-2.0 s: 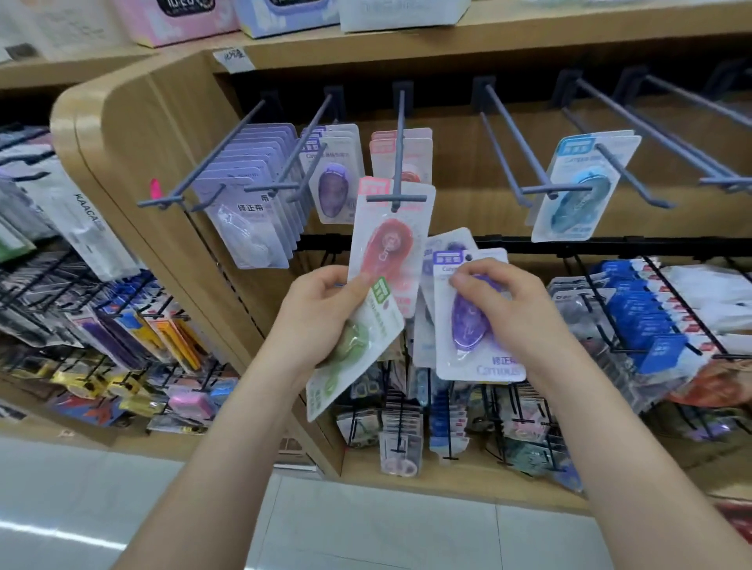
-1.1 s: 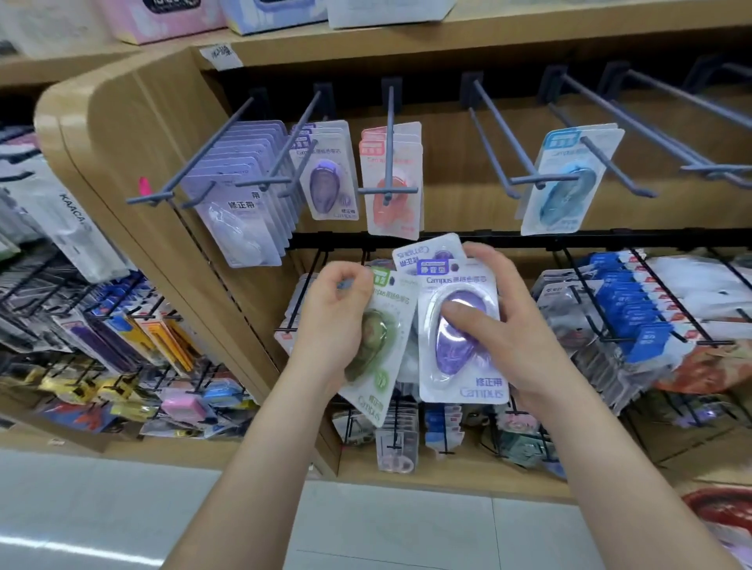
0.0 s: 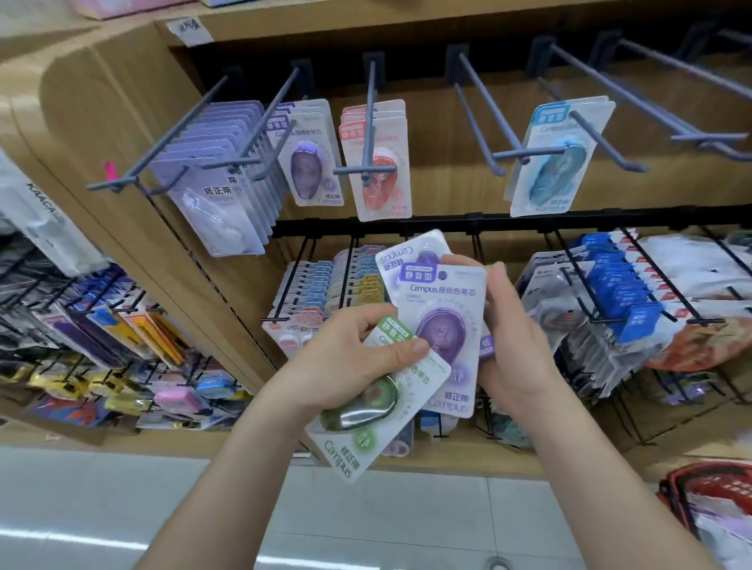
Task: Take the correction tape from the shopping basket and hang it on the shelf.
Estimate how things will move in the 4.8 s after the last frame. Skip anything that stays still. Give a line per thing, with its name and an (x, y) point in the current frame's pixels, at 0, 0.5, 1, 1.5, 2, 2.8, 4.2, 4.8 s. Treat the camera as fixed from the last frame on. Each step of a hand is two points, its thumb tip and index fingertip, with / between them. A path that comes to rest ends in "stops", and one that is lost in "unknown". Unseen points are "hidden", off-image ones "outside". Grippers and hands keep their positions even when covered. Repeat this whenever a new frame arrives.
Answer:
green correction tape pack: (371, 400) (356, 396) (355, 359) (375, 310) (319, 297) (337, 349) (157, 441) (198, 404)
purple correction tape pack: (441, 337) (419, 320) (419, 326) (408, 341) (444, 336) (452, 338) (154, 309) (149, 250)
purple correction tape pack: (411, 261) (466, 300) (445, 287) (423, 274) (437, 256) (402, 282) (353, 269) (328, 288)
left hand: (425, 345)/(427, 335) (400, 329)/(405, 321) (365, 282)/(358, 285) (363, 243)/(364, 241) (302, 224)/(300, 219) (360, 254)/(367, 269) (220, 333)/(232, 322) (221, 300)/(236, 292)
right hand: (478, 267)/(437, 265) (444, 304)/(456, 271) (413, 317)/(412, 296) (394, 340)/(395, 314) (446, 320)/(430, 303) (468, 330)/(434, 304) (302, 256)/(302, 265) (295, 243)/(289, 252)

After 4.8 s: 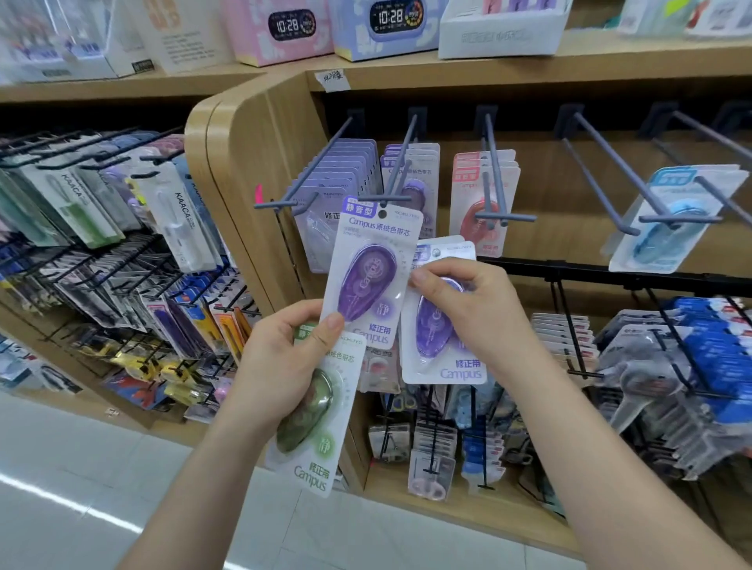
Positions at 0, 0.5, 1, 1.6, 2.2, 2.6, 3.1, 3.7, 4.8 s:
green correction tape pack: (311, 409) (344, 382) (348, 393) (384, 434) (350, 385) (338, 357) (337, 393) (369, 329) (428, 346)
purple correction tape pack: (369, 275) (388, 253) (421, 197) (421, 197) (421, 197) (421, 197) hidden hidden hidden
purple correction tape pack: (438, 320) (439, 349) (431, 293) (448, 344) (399, 292) (394, 273) (398, 248) (403, 214) (410, 209)
blue correction tape pack: hidden hidden hidden hidden (458, 375) (453, 373) (439, 343) (476, 319) (573, 364)
left hand: (343, 317)/(353, 310) (362, 282)/(378, 290) (355, 304)/(370, 301) (427, 337)/(433, 345) (367, 285)/(382, 294) (363, 256)/(376, 281) (378, 302)/(385, 328) (383, 256)/(387, 276) (414, 275)/(428, 266)
right hand: (413, 273)/(407, 281) (403, 301)/(402, 315) (426, 244)/(419, 262) (446, 312)/(479, 253) (433, 314)/(421, 316) (427, 305)/(411, 321) (424, 279)/(412, 297) (473, 304)/(477, 278) (528, 365)/(538, 321)

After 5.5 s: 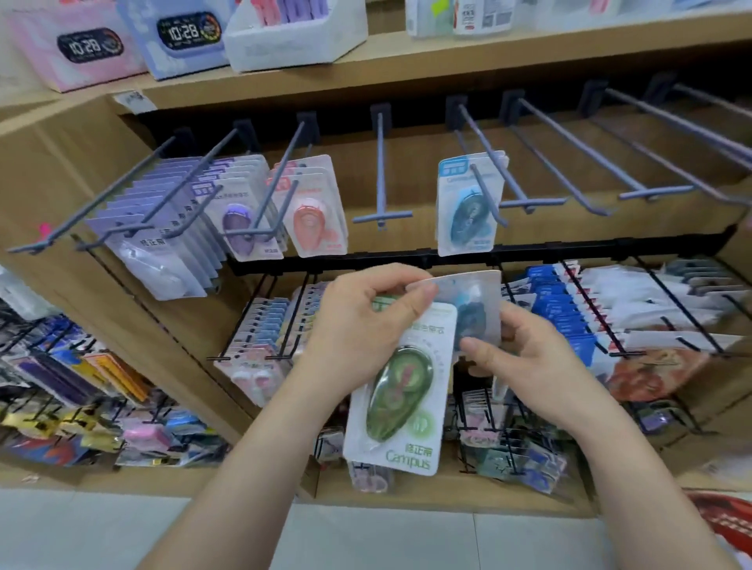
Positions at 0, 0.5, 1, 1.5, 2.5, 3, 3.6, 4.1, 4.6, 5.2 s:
green correction tape pack: (401, 390) (467, 344) (397, 444) (421, 434) (425, 380) (418, 363) (397, 312) (389, 287) (389, 287) (389, 249)
blue correction tape pack: (466, 311) (522, 269) (538, 313) (502, 296) (477, 212) (467, 206) stops
left hand: (434, 283)/(442, 290) (489, 225)/(499, 233) (433, 345)/(443, 342) (461, 323)/(460, 352) (438, 282)/(443, 310) (411, 263)/(406, 303) (388, 267)/(390, 266) (384, 222)/(386, 217) (372, 229)/(382, 216) (363, 281)/(377, 287)
right hand: (456, 339)/(448, 309) (506, 306)/(493, 283) (559, 254)/(567, 250) (517, 214)/(514, 227) (488, 254)/(480, 276) (430, 389)/(412, 384) (411, 339)/(400, 341) (399, 320)/(390, 323) (399, 322)/(390, 320) (412, 290)/(395, 293)

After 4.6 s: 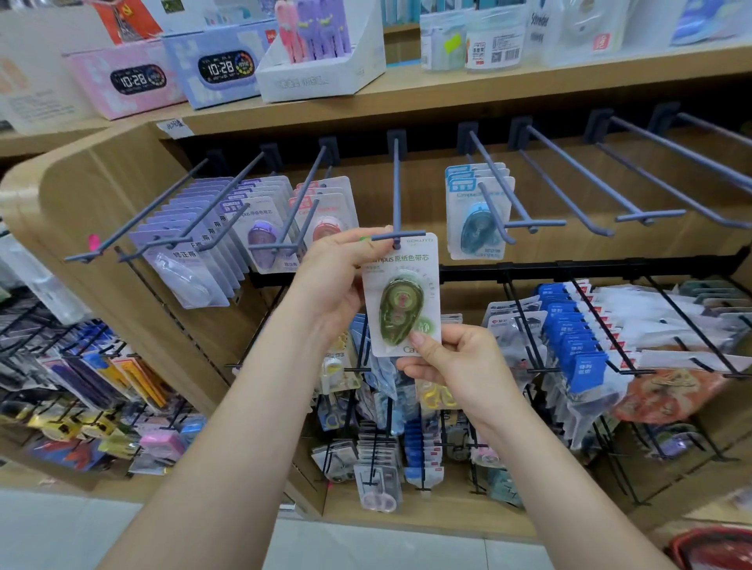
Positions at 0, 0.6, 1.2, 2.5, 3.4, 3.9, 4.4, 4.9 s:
green correction tape pack: (402, 300) (403, 265) (401, 216) stops
left hand: (387, 245)/(397, 233) (378, 294)/(391, 299) (377, 273)/(385, 279) outside outside outside outside outside
right hand: (411, 333)/(402, 331) (423, 304)/(408, 306) (497, 322)/(482, 314) outside outside outside outside outside

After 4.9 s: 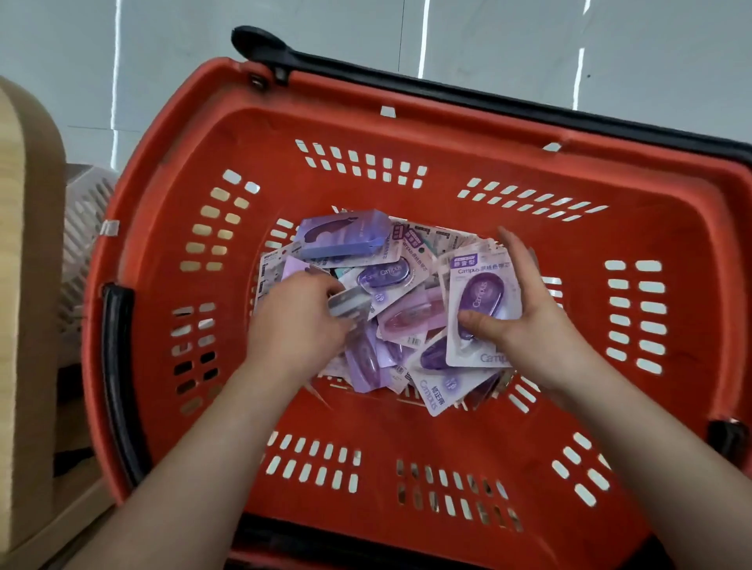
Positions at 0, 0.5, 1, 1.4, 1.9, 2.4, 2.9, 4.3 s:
purple correction tape pack: (447, 367) (566, 423) hidden hidden hidden hidden hidden hidden
purple correction tape pack: (481, 306) (730, 320) hidden hidden hidden hidden hidden hidden
white-backed correction tape pack: (448, 268) outside hidden hidden hidden hidden hidden hidden
left hand: (352, 305)/(344, 292) (484, 569)/(559, 504) unknown
right hand: (454, 317)/(481, 229) (710, 212)/(653, 286) unknown

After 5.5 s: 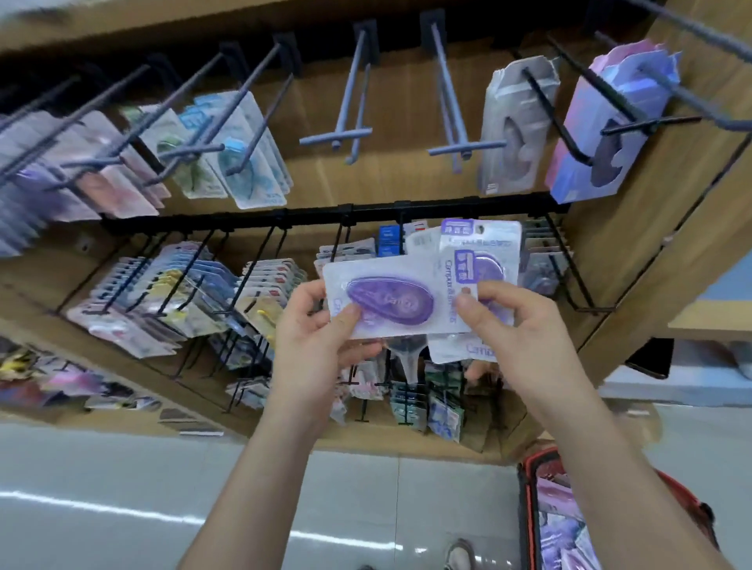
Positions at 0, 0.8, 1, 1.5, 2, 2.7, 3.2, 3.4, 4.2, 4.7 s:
purple correction tape pack: (394, 299) (69, 345) outside outside outside outside outside stops
purple correction tape pack: (482, 282) (175, 283) (120, 297) (56, 284) (20, 282) (59, 288) (37, 298) (10, 278) outside outside
white-backed correction tape pack: (423, 243) hidden hidden hidden (8, 334) (20, 285) (43, 353) (59, 330) (19, 298) (19, 304)
left hand: (361, 307)/(354, 285) (114, 275)/(118, 284) (38, 269)/(76, 271) outside outside outside (21, 263)/(13, 258) outside outside outside
right hand: (455, 297)/(452, 302) (146, 325)/(176, 340) (88, 358)/(98, 353) (32, 301)/(54, 322) outside (55, 307)/(42, 243) (27, 321)/(27, 241) (71, 319)/(37, 258) outside/(20, 289) (6, 274)/(23, 288)

